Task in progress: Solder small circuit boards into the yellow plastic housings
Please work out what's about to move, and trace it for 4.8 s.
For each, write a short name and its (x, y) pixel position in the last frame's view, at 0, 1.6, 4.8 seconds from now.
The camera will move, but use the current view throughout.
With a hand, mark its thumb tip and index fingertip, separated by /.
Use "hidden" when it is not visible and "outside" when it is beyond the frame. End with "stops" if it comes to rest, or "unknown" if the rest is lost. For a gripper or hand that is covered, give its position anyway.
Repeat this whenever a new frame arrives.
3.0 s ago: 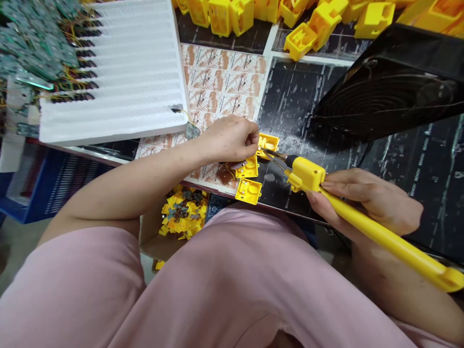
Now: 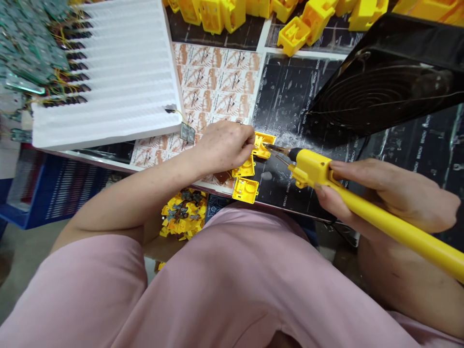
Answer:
yellow soldering gun: (332, 186) hidden (353, 177)
left hand: (250, 143)/(248, 144) (249, 135)/(253, 136) (248, 22)/(239, 9)

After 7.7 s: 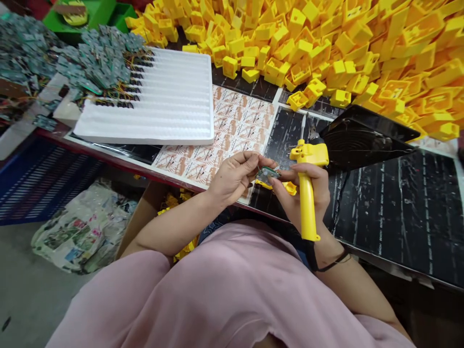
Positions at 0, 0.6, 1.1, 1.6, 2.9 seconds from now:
yellow soldering gun: (307, 168) (310, 178) (330, 215) (316, 216) (330, 216)
small wired circuit board: (268, 173) (254, 177) (247, 180) hidden hidden
left hand: (268, 153)/(262, 160) (253, 176)/(255, 176) (254, 178)/(252, 179) stops
right hand: (270, 182)/(289, 171) (280, 190)/(283, 182) (321, 212)/(329, 195) (304, 215)/(313, 221) (319, 223)/(322, 223)

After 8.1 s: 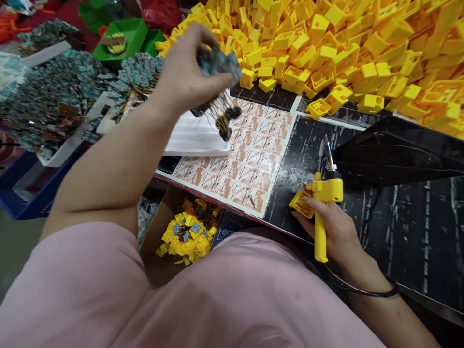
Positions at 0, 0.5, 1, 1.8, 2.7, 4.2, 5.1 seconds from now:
yellow soldering gun: (324, 201) (355, 214) (387, 213) (342, 201) (337, 203) (306, 192) (315, 201)
yellow plastic housing: (301, 203) (313, 204) (316, 201) (311, 205) (307, 209) (297, 207) (300, 211)
bunch of wired circuit boards: (219, 82) (237, 130) stops
yellow plastic housing: hidden hidden hidden (315, 163) (278, 194) (281, 200) (281, 200)
handful of yellow housings: hidden (302, 69) (323, 93) (284, 115) stops
left hand: (229, 81)/(219, 50) (307, 96)/(310, 77) (337, 99)/(325, 89) (303, 166)/(313, 153) (279, 204)/(285, 184) (255, 176)/(250, 181) (258, 193)/(254, 192)
right hand: (298, 211)/(302, 200) (313, 212)/(328, 205) (339, 208)/(356, 199) (298, 216)/(319, 198) (303, 218)/(313, 199) (280, 213)/(287, 193) (286, 220)/(293, 202)

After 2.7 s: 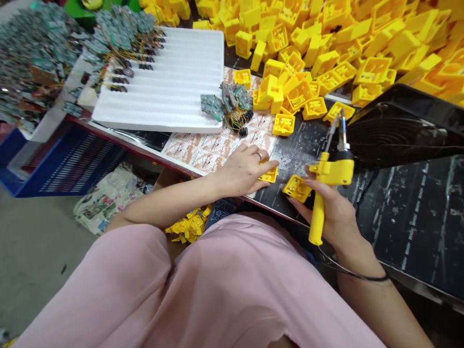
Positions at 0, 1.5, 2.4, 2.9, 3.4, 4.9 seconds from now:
yellow soldering gun: (328, 182) (297, 170) (305, 179) (326, 191) (347, 227) (340, 215)
yellow plastic housing: (297, 189) (286, 186) (289, 190) (291, 187) (296, 186) (296, 186)
small wired circuit board: hidden (248, 159) (241, 166) (243, 171) (253, 170) hidden
left hand: (269, 184)/(277, 164) (245, 154)/(241, 161) (247, 172)/(245, 172) (253, 174)/(254, 176) stops
right hand: (292, 198)/(303, 177) (269, 192)/(277, 171) (275, 199)/(282, 179) (291, 199)/(297, 190) (336, 224)/(349, 202) (321, 215)/(341, 216)

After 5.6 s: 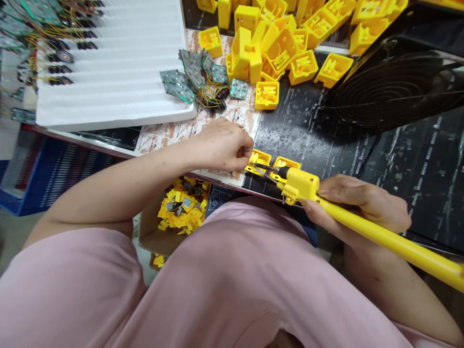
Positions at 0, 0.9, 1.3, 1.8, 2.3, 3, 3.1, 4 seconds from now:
yellow soldering gun: (322, 201) (342, 196) (345, 196) (322, 208) (313, 208) (358, 201) (361, 200) (326, 163)
left hand: (243, 157)/(241, 161) (241, 157)/(247, 147) (244, 149)/(247, 150) (248, 152)/(247, 155) (248, 158)/(245, 159) (244, 157)/(243, 159) (245, 157)/(243, 159) (199, 165)/(212, 154)
right hand: (301, 199)/(315, 203) (320, 193)/(347, 168) (321, 192)/(359, 172) (297, 203)/(314, 207) (294, 201)/(312, 210) (334, 201)/(352, 174) (335, 204)/(355, 173) (287, 182)/(297, 161)

